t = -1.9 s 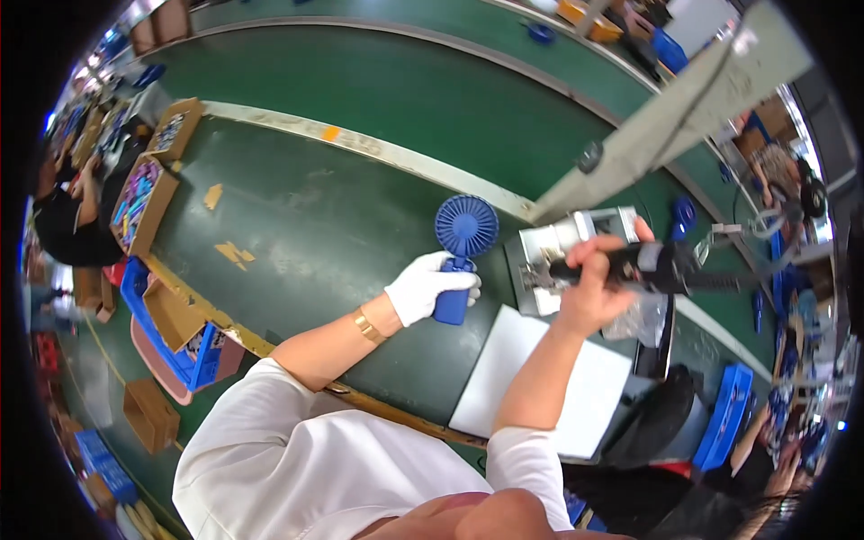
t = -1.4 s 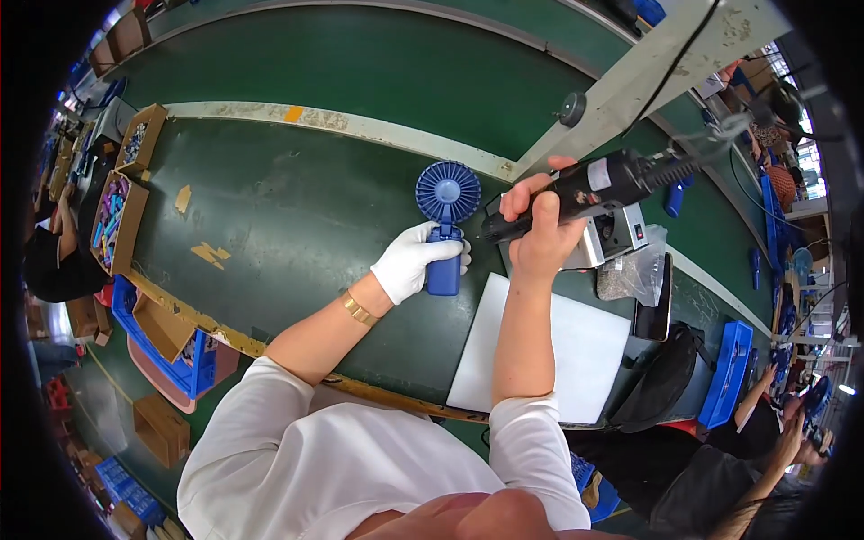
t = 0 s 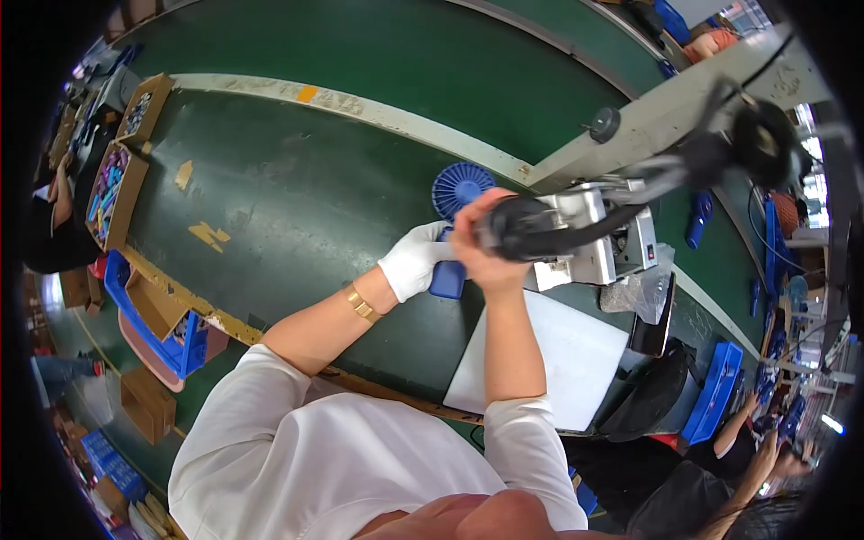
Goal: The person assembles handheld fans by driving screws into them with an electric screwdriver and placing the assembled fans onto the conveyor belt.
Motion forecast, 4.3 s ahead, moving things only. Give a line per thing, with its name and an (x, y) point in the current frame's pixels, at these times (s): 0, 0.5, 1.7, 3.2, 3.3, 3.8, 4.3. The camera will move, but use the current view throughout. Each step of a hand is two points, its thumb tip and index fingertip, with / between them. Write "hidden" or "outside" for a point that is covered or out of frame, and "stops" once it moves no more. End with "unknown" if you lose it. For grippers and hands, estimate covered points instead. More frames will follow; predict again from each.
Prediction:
black electric screwdriver: (520, 228) (635, 242) (559, 212) (590, 207) stops
blue handheld fan: (455, 220) (460, 226) (485, 227) (570, 113) stops
left hand: (459, 241)/(466, 230) (472, 263)/(473, 242) (486, 270)/(479, 265) (445, 166)/(442, 142) stops
right hand: (451, 228)/(482, 191) (594, 211)/(619, 197) (505, 212)/(521, 185) (564, 198)/(579, 171) stops

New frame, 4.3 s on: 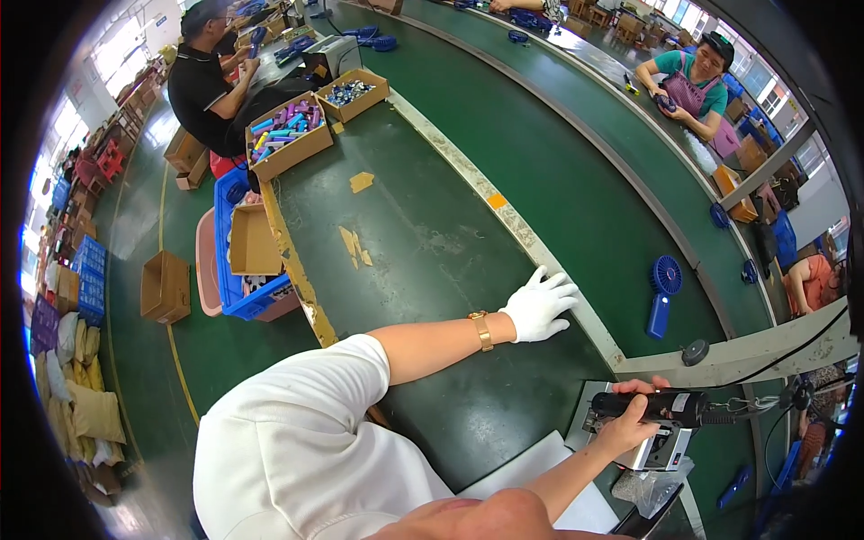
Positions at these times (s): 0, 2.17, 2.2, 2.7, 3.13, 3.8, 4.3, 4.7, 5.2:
black electric screwdriver: (655, 406) (643, 371) (645, 369) (647, 361) (644, 362) (647, 375) (648, 377) (644, 363) (643, 361)
left hand: (565, 324)/(573, 304) (551, 310)/(565, 291) (552, 310)/(566, 292) (551, 308)/(564, 289) (554, 308)/(563, 296) (555, 306)/(562, 297) (557, 312)/(566, 301) (553, 309)/(563, 296) (552, 305)/(561, 295)
right hand: (640, 392)/(660, 378) (606, 369)/(631, 367) (609, 370)/(631, 371) (609, 370)/(636, 365) (605, 368)/(641, 359) (613, 375)/(636, 370) (614, 376)/(636, 373) (605, 369)/(634, 364) (609, 365)/(636, 366)

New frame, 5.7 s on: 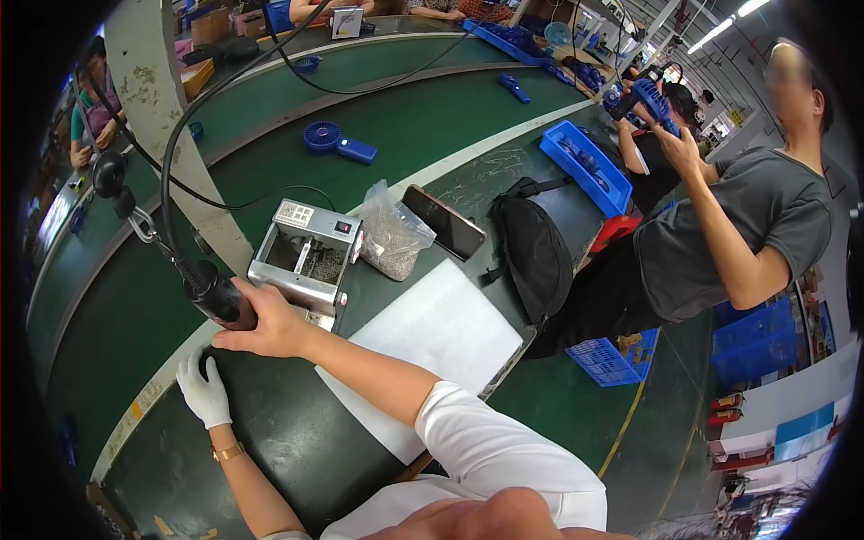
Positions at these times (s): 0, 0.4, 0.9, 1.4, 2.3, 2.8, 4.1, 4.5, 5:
black electric screwdriver: (217, 296) (219, 297) (221, 294) (224, 296) (225, 304) (234, 314) (230, 308) (265, 287) (262, 289)
right hand: (220, 345)/(224, 304) (221, 348)/(224, 307) (224, 345)/(222, 299) (224, 347)/(224, 302) (230, 357)/(223, 304) (233, 369)/(224, 306) (230, 361)/(229, 314) (249, 351)/(235, 305) (246, 324)/(242, 284)

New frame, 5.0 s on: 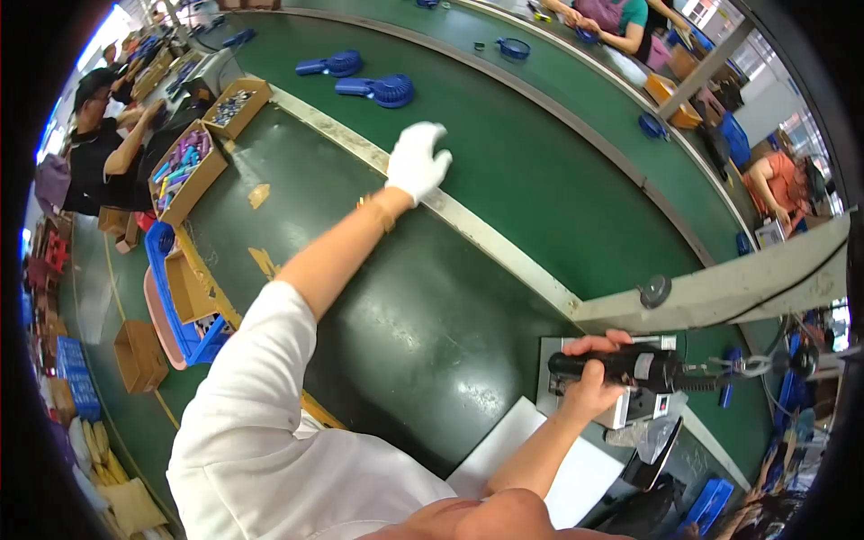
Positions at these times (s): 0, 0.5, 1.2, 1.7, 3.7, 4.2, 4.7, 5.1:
black electric screwdriver: (624, 367) (630, 386) (649, 400) (644, 383) (632, 404) (628, 382) (612, 383) (590, 370)
blue handheld fan: (375, 89) (402, 93) (512, 333) (507, 343) (505, 350) (518, 356) stops
left hand: (445, 154)/(442, 133) (391, 98)/(399, 78) (507, 347)/(508, 338) (507, 364)/(510, 352) (516, 366)/(514, 358) (518, 395)/(517, 371) (519, 397)/(511, 382) (517, 396)/(510, 378)
right hand: (591, 358)/(615, 331) (592, 378)/(622, 348) (597, 374)/(645, 362) (604, 367)/(638, 343) (594, 374)/(631, 356) (613, 372)/(633, 342) (582, 387)/(603, 341) (556, 359)/(582, 335)

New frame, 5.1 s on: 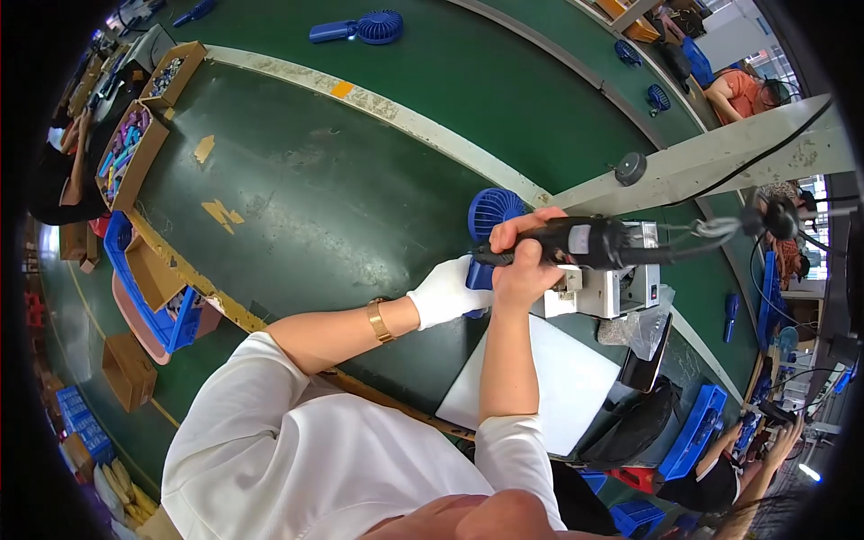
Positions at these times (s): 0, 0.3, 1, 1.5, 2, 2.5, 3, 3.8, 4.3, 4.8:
black electric screwdriver: (563, 243) (622, 277) (579, 252) (573, 247) (609, 274) (622, 269) (619, 248) (600, 243) (538, 235) (521, 218)
blue handheld fan: (486, 247) (490, 249) (487, 248) (486, 248) (483, 240) (574, 135) stops
blue handheld fan: (359, 28) (359, 28) (359, 28) (359, 28) (359, 28) (421, 51) (457, 214) (532, 266) (539, 272) (539, 323)
left hand: (493, 296)/(481, 280) (493, 296)/(482, 283) (493, 293)/(483, 283) (494, 294)/(483, 284) (492, 279)/(488, 264) (411, 63)/(408, 49) (484, 241)/(481, 223) (482, 266)/(483, 257) (469, 258)/(477, 245) (465, 259)/(472, 240)
right hand: (525, 236)/(546, 209) (604, 282)/(609, 224) (543, 250)/(558, 217) (530, 234)/(549, 218) (553, 249)/(589, 228) (574, 252)/(615, 227) (585, 249)/(609, 218) (586, 262)/(576, 206) (476, 248)/(509, 211) (480, 249)/(548, 205)

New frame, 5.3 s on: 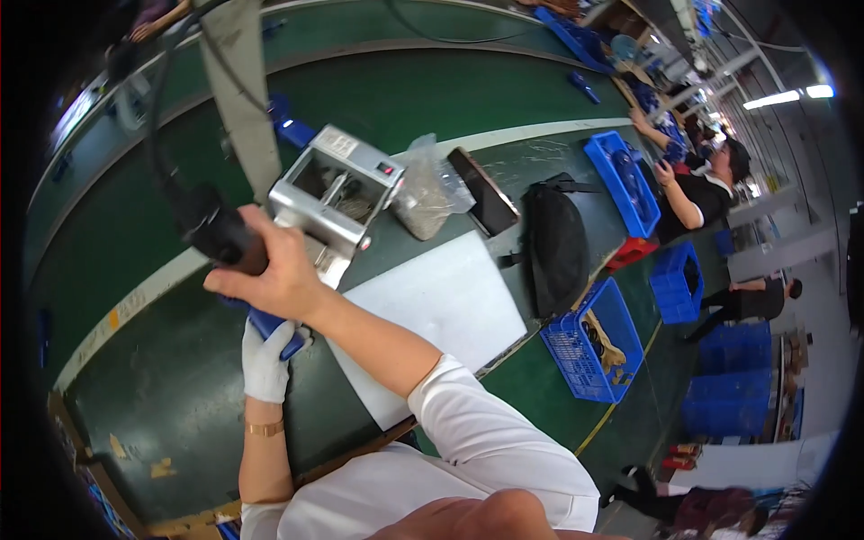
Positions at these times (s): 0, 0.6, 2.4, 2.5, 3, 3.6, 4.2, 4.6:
black electric screwdriver: (223, 232) (265, 230) (247, 216) stops
blue handheld fan: (267, 321) (199, 337) (177, 145) stops
left hand: (292, 320)/(281, 301) (309, 315)/(298, 309) (273, 285)/(261, 260) stops
right hand: (217, 281)/(233, 223) (249, 277)/(238, 221) (232, 269)/(247, 212) stops

